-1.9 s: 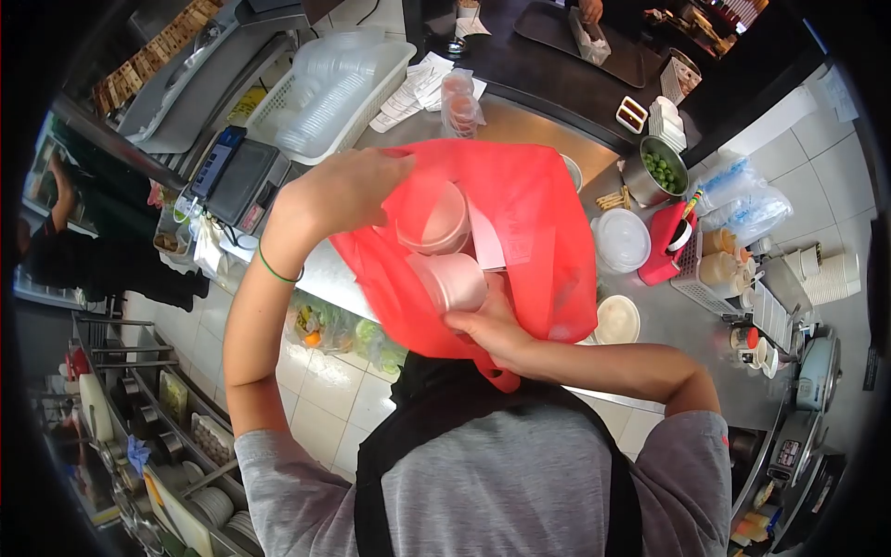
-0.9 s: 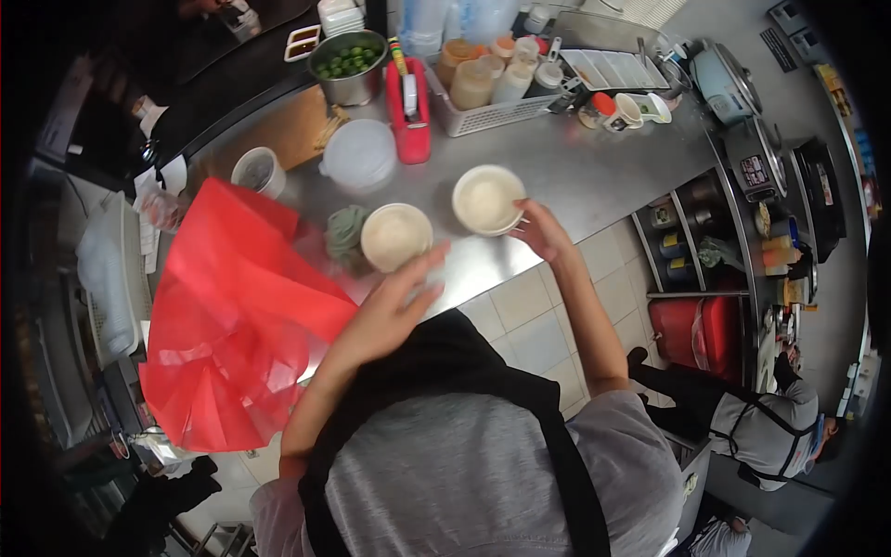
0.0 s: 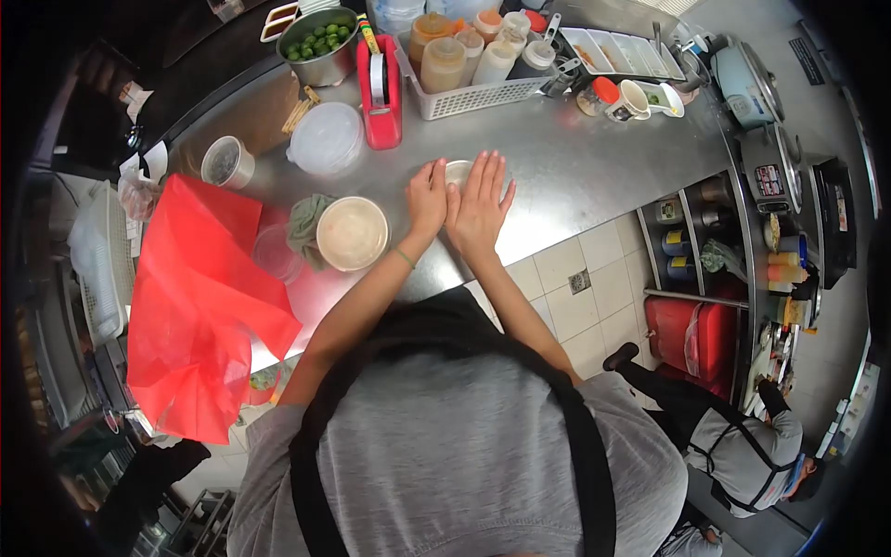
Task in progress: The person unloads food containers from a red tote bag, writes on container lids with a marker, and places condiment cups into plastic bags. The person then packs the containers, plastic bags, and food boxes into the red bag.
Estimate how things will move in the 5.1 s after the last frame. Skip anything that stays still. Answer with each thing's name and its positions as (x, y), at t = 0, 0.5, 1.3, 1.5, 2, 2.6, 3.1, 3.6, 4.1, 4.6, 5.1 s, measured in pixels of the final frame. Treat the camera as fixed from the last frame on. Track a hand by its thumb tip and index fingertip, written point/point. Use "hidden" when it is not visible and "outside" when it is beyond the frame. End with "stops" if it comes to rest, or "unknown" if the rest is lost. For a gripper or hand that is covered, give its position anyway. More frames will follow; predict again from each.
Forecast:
red tote bag: (202, 306) (202, 306) (202, 306) (202, 306) (202, 306) (220, 294) (204, 286) (186, 329) (216, 275) (181, 299) (181, 299)
round white lidded food container: hidden hidden hidden hidden hidden hidden (148, 330) (110, 364) (392, 138) (516, 144) (531, 129)
round white lidded food container: hidden hidden hidden hidden hidden hidden hidden hidden hidden (82, 355) (463, 257)
left hand: (441, 158)/(444, 162) (365, 114)/(380, 117) (392, 113)/(388, 109) (427, 140)/(416, 134) (419, 154)/(433, 162) (188, 385)/(182, 385) (160, 380)/(155, 364) (125, 349)/(126, 339) (146, 313)/(147, 299) (45, 325)/(44, 304) (435, 222)/(440, 213)
right hand: (454, 183)/(486, 152) (387, 98)/(392, 93) (459, 234)/(455, 225) (511, 225)/(514, 206) (505, 195)/(495, 180) (169, 381)/(145, 375) (140, 300)/(138, 294) (105, 337)/(101, 324) (465, 101)/(479, 121) (550, 140)/(546, 146) (552, 157)/(552, 158)

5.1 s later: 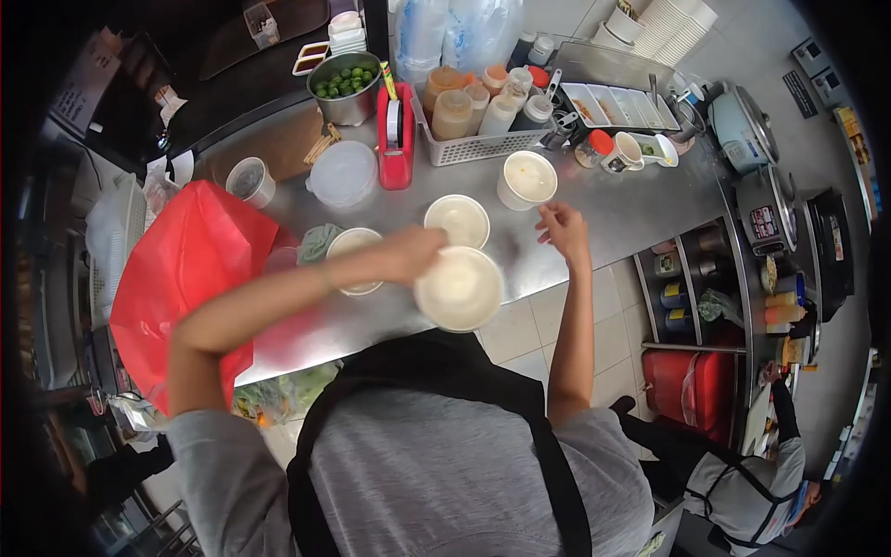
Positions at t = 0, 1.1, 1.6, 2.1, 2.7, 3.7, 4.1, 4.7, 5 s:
round white lidded food container: (457, 223) (457, 223) hidden hidden (449, 228) (439, 235) stops
round white lidded food container: (458, 288) (534, 239) (534, 239) (534, 239) (534, 239) (534, 239) (534, 239) (536, 247) (526, 247)
yellow marker: (388, 82) (366, 65) (647, 169) (639, 188) (433, 158) (477, 253) (576, 262) (572, 256) (558, 267)
black marker cap: hidden (355, 107) (548, 200) (549, 189) hidden (492, 298) (585, 300) (562, 288) (538, 301)
left hand: (434, 254)/(440, 247) (359, 123)/(353, 96) (547, 222)/(524, 199) (540, 211)/(518, 193) (447, 259)/(452, 247) (414, 154)/(414, 150) (511, 196)/(496, 185) (511, 232)/(498, 228) (501, 274)/(485, 245)
right hand: (544, 202)/(545, 204) (396, 2)/outside (676, 125)/(629, 179) (649, 119)/(623, 177) (434, 153)/(442, 142) (463, 261)/(471, 251) (568, 267)/(577, 259) (563, 251)/(562, 242) (551, 259)/(548, 251)

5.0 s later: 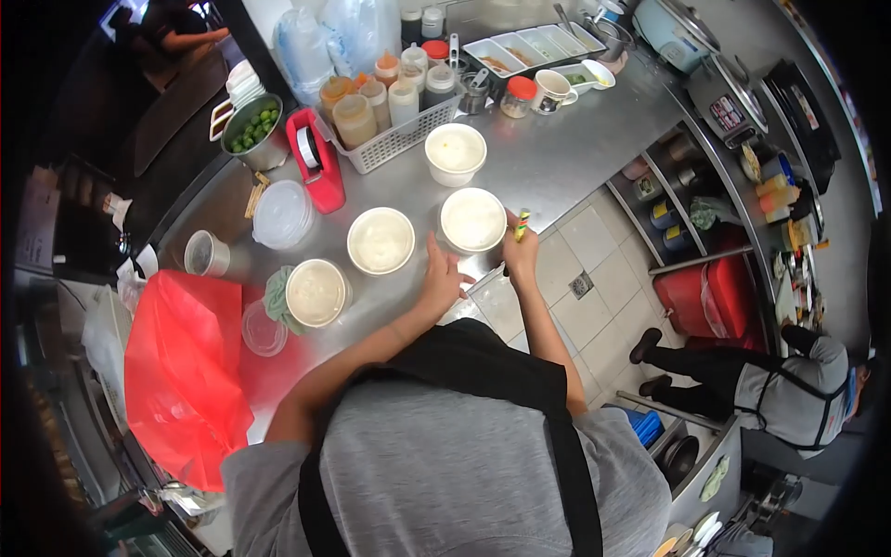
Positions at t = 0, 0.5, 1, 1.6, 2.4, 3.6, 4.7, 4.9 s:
round white lidded food container: (380, 241) (380, 241) (380, 241) (372, 240) (368, 241) (364, 226) stops
round white lidded food container: (472, 220) (458, 205) stops
yellow marker: (521, 227) (506, 203) (499, 210) (394, 200) (377, 205) (447, 172) (484, 169) (483, 168)
black marker cap: (507, 269) (472, 275) (420, 285) (398, 273) (396, 275) (392, 256) (463, 242) (463, 242)
left hand: (455, 256)/(432, 232) (467, 259)/(434, 228) (416, 297)/(402, 291) (384, 275)/(384, 266) (387, 274)/(385, 268) (387, 259)/(385, 252) (450, 237)/(453, 230) (451, 236)/(454, 229)
right hand: (505, 222)/(500, 215) (495, 197)/(486, 212) (508, 173)/(498, 217) (361, 200)/(367, 205) (355, 220)/(367, 221) (410, 178)/(420, 180) (459, 176)/(469, 181) (459, 175)/(470, 180)

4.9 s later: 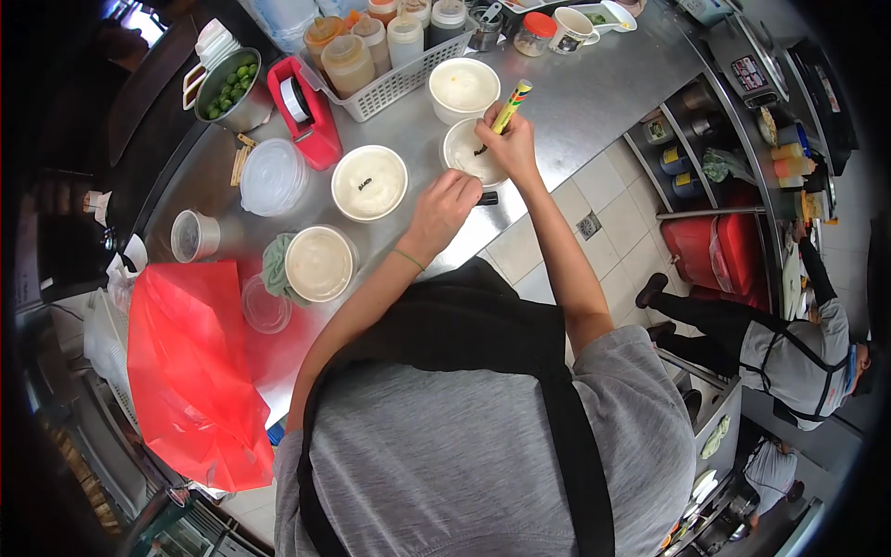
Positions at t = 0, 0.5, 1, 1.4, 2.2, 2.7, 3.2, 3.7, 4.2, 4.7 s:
round white lidded food container: (464, 89) (464, 89) (464, 88) (456, 87) (453, 86) (453, 86) (445, 83) (435, 113) stops
round white lidded food container: (476, 150) (477, 151) (454, 182) stops
yellow marker: (507, 113) (507, 111) (559, 83) (520, 63) (483, 59) (484, 57) (491, 55) (326, 190) (304, 235) (307, 234)
black marker cap: (487, 199) (488, 198) (457, 112) (481, 113) (480, 115) (478, 117) (466, 112) (278, 235) (282, 233) (285, 230)
left hand: (472, 192)/(476, 184) (472, 192)/(474, 185) (438, 123)/(442, 116) (457, 112)/(461, 107) (459, 118)/(460, 115) (456, 119)/(460, 112) (439, 117)/(441, 106) (299, 231)/(291, 236) (307, 243)/(298, 229) (310, 238)/(300, 233)
right hand: (479, 121)/(491, 127) (481, 119)/(493, 125) (526, 64)/(536, 75) (485, 57)/(496, 62) (452, 66)/(463, 69) (454, 64)/(465, 68) (463, 56)/(471, 56) (287, 216)/(297, 218) (295, 277)/(304, 266) (294, 270)/(305, 263)

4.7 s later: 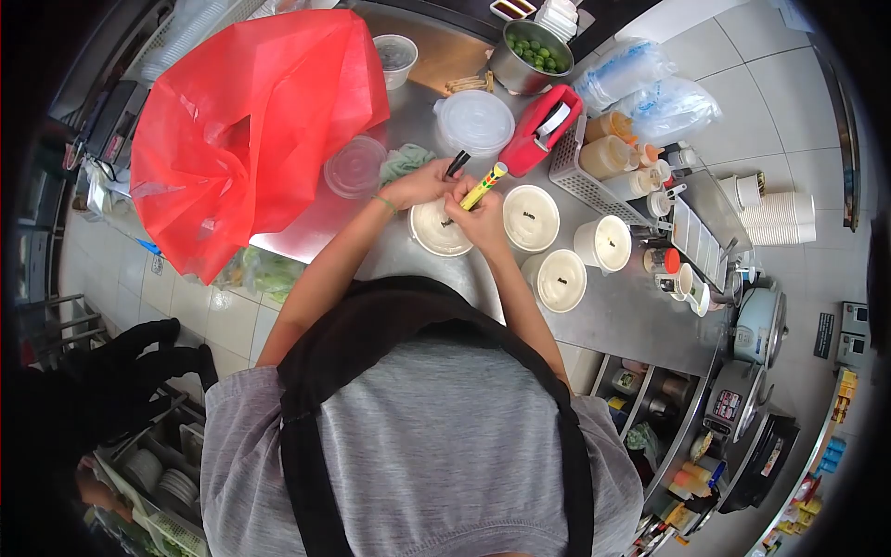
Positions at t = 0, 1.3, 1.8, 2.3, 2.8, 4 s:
red tote bag: (251, 136) (251, 136) (251, 136) (261, 131) (260, 105) (259, 131)
yellow marker: (479, 191) (527, 171) (567, 143) (567, 103) (578, 94) (578, 94)
black marker cap: (457, 163) (478, 177) hidden hidden hidden hidden
left hand: (460, 189)/(461, 178) (486, 189)/(469, 172) (491, 189)/(477, 163) (197, 153)/(196, 148) (219, 80)/(218, 44) (214, 135)/(227, 130)
right hand: (447, 194)/(460, 202) (545, 141)/(557, 138) (606, 108)/(595, 105) (581, 67)/(595, 57) (227, 187)/(223, 178) (214, 31)/(218, 13)

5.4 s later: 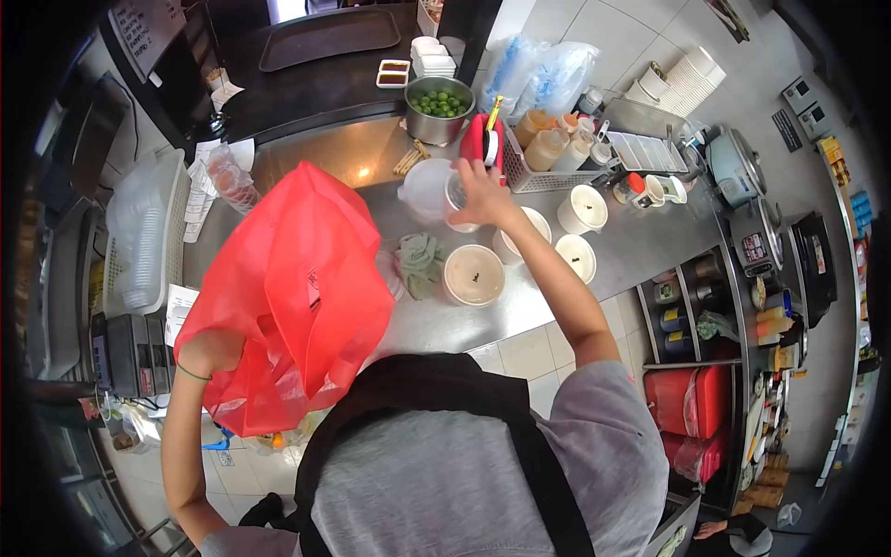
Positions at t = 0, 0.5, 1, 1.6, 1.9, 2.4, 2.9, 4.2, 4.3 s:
red tote bag: (292, 299) (290, 302) (276, 313) (266, 316) (262, 303) (273, 289) (262, 306) (320, 269) (323, 270)
small plastic cup with dark contents: (465, 202) (465, 220) (453, 225) (447, 235) (441, 220) (444, 227) (451, 230) hidden hidden
white printed food box: (313, 288) (314, 284) (315, 280) (292, 279) (287, 278) (279, 280) (269, 281) (336, 265) (335, 269)
left hand: (232, 350)/(239, 344) (241, 340)/(244, 337) (253, 287)/(238, 235) (287, 216)/(269, 179) (273, 198)/(290, 192) (260, 198)/(283, 187) (269, 185)/(293, 173) (280, 252)/(289, 239) (280, 257)/(289, 244)
right hand: (454, 218)/(454, 164) (460, 235)/(464, 186) (449, 238)/(452, 192) (445, 248)/(436, 199) (442, 248)/(439, 193) (432, 237)/(450, 185) (440, 247)/(456, 190) (334, 229)/(325, 220) (335, 232)/(325, 224)

